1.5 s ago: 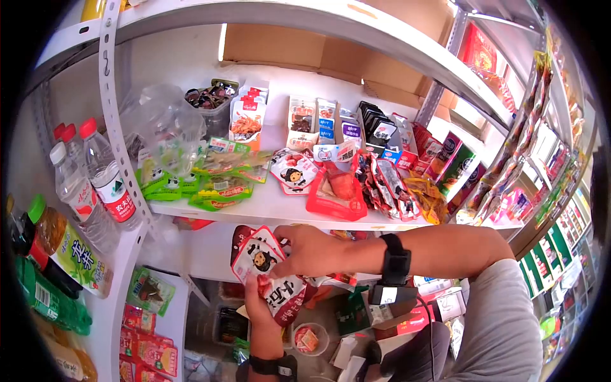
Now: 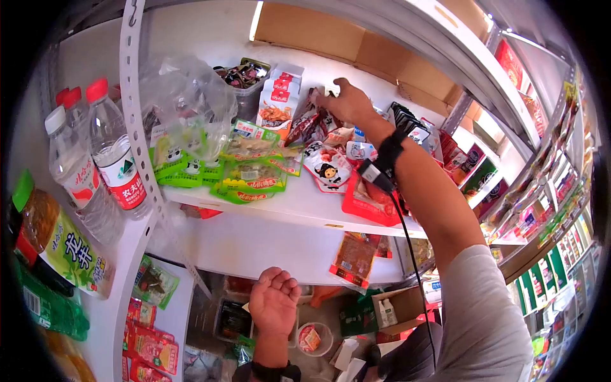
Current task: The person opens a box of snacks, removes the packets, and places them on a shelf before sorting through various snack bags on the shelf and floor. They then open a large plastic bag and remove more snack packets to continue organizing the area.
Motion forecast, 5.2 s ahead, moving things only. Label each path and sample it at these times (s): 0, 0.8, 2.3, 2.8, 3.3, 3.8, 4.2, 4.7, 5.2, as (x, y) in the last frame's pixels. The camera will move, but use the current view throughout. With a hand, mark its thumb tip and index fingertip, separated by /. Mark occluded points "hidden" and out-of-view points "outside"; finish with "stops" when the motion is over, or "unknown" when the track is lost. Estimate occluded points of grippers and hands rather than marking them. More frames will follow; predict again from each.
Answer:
white and red cartoon snack packet: (327, 167) (327, 167) (320, 170) (338, 140) (325, 165) (328, 166) (319, 162) stops
bright red snack pouch: (368, 201) (368, 201) (368, 201) (384, 200) (394, 209) stops
left hand: (261, 279)/(275, 271) (276, 279)/(289, 273) (295, 278)/(307, 273) (295, 280)/(306, 275) (301, 278)/(310, 275) (308, 279)/(318, 276) stops
right hand: (314, 100)/(340, 84) (325, 119)/(332, 124) (333, 200)/(327, 155) (361, 152)/(360, 138) (358, 195)/(363, 157) (374, 200)/(375, 181) (337, 187)/(330, 156) (322, 183)/(322, 150) (328, 155)/(326, 160)

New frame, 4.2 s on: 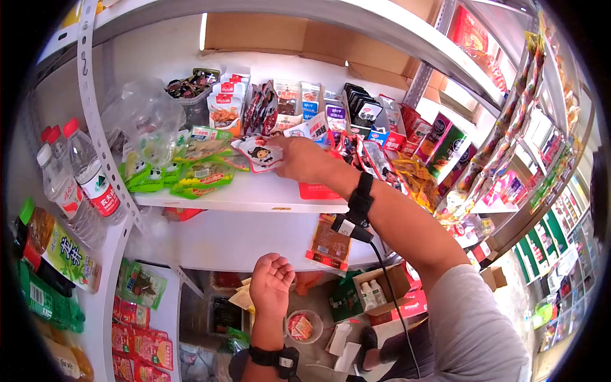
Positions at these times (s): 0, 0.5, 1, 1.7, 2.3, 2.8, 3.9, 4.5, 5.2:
bright red snack pouch: (318, 187) (318, 187) (318, 187) (318, 187) (310, 168) stops
left hand: (264, 260)/(274, 257) (263, 262)/(272, 258) (265, 261)/(273, 258) (272, 262)/(279, 259) (299, 265)/(305, 262) (307, 267)/(311, 264) (361, 338)/(358, 336) (409, 353)/(407, 352) (412, 341)/(414, 340)
right hand: (280, 172)/(271, 144) (266, 170)/(265, 141) (266, 143)/(270, 148) (249, 178)/(259, 157) (309, 196)/(313, 161) (397, 335)/(394, 325) (467, 355)/(470, 351) (480, 381)/(482, 380) outside

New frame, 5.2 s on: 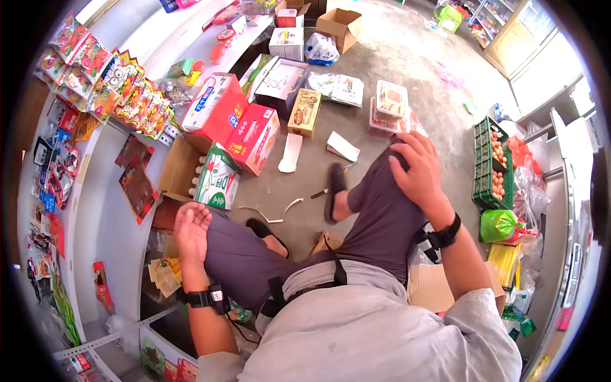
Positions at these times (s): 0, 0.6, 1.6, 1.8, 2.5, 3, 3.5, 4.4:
left hand: (188, 211)/(193, 204) (192, 203)/(197, 196) (225, 170)/(235, 164) (230, 163)/(239, 158) (241, 153)/(251, 148) (245, 153)/(254, 148) (255, 155)/(264, 150) (234, 155)/(243, 151)
right hand: (395, 158)/(399, 149) (380, 162)/(381, 153) (400, 175)/(401, 170) (399, 177)/(401, 168) (412, 185)/(415, 181) (403, 201)/(406, 197) (395, 218)/(397, 214) (407, 221)/(409, 216)

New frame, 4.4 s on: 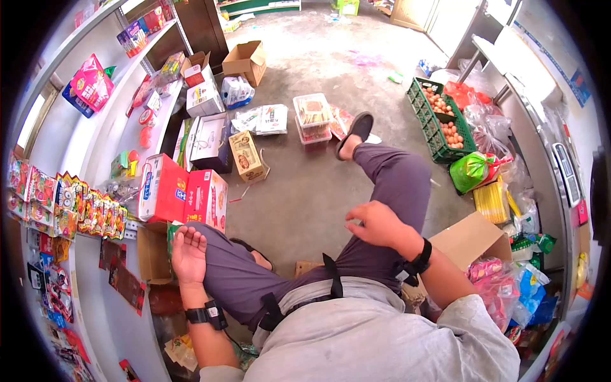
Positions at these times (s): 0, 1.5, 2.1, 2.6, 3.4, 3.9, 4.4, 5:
flat brown snack packet with red edges: (127, 286) (127, 286) (118, 279) (111, 257) hidden hidden hidden hidden
large clear plastic bag of white snack packets: (263, 119) (263, 119) (263, 119) (263, 119) (263, 119) (263, 119) (263, 121) (236, 107)
left hand: (178, 235)/(184, 228) (146, 291)/(143, 289) (131, 290)/(131, 289) (122, 250)/(117, 249) (145, 267)/(146, 271) (189, 267)/(166, 267) (194, 257)/(171, 256) (187, 284)/(164, 280)
right hand: (351, 227)/(352, 221) (266, 151)/(267, 148) (309, 137)/(311, 138) (332, 139)/(334, 134) (285, 147)/(290, 151) (282, 131)/(289, 136) (280, 121)/(279, 124) (256, 80)/(250, 84)

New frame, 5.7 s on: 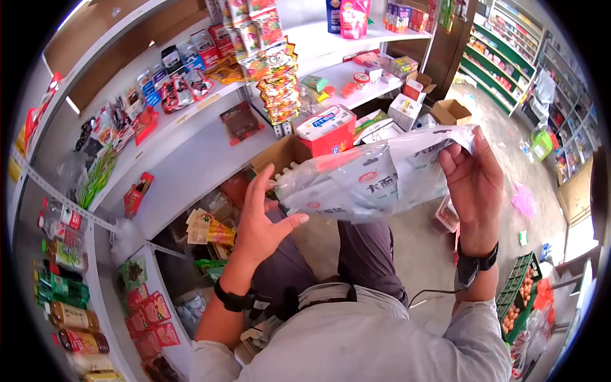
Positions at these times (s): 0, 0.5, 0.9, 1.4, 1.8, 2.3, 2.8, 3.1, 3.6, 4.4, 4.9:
large clear plastic bag of white snack packets: (372, 179) (313, 216) (314, 212) (294, 216) (290, 216) (287, 218) (285, 217) stops
left hand: (300, 215)/(276, 173) (213, 210)/(220, 218) (220, 201)/(221, 199) (229, 189)/(220, 182) (226, 216)/(227, 215) (231, 230)/(229, 223) (229, 218)/(223, 233) (240, 224)/(230, 239) (216, 229)/(214, 242) (232, 213)/(230, 210) (238, 216)/(231, 223)
right hand: (482, 135)/(465, 127) (406, 153)/(397, 159) (402, 152)/(393, 159) (313, 201)/(312, 182) (298, 208)/(294, 193) (244, 211)/(237, 204) (237, 212)/(234, 202) (245, 200)/(239, 190) (252, 205)/(242, 194) (248, 222)/(244, 217) (246, 224)/(240, 220)

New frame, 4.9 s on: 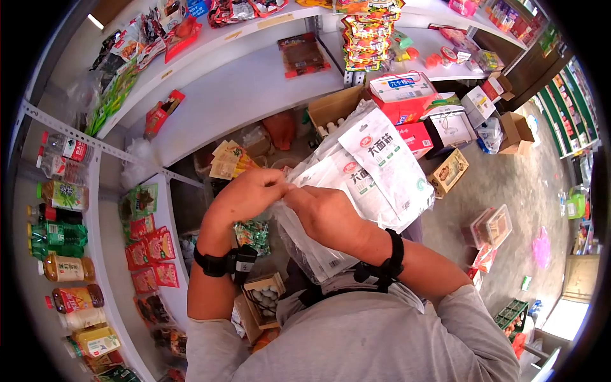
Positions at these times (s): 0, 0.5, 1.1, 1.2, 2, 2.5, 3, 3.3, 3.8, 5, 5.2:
large clear plastic bag of white snack packets: (344, 191) (347, 192) (343, 188) (341, 190) (344, 202) (350, 202) (361, 198) (363, 197) (376, 199) (401, 181) (401, 181)
stack of white snack packets: hidden hidden hidden hidden hidden hidden (331, 213) (338, 215) (342, 232) (326, 204) (319, 173)
left hand: (289, 187)/(276, 191) (278, 163)/(269, 167) (306, 235)/(305, 225) (304, 256)/(298, 249) (272, 253)/(266, 241) (312, 190)/(318, 162) (277, 196)/(280, 170) (303, 191)/(297, 177) (315, 229)/(305, 226) (304, 142)/(334, 138) (273, 144)/(313, 140)
right hand: (300, 204)/(293, 197) (306, 244)/(314, 239) (321, 245)/(327, 236) (317, 257)/(323, 245) (385, 217)/(401, 203) (381, 212)/(390, 212) (421, 232)/(429, 231) (393, 224)/(406, 221) (381, 179)/(400, 140) (368, 233)/(329, 215) (353, 219)/(329, 193)

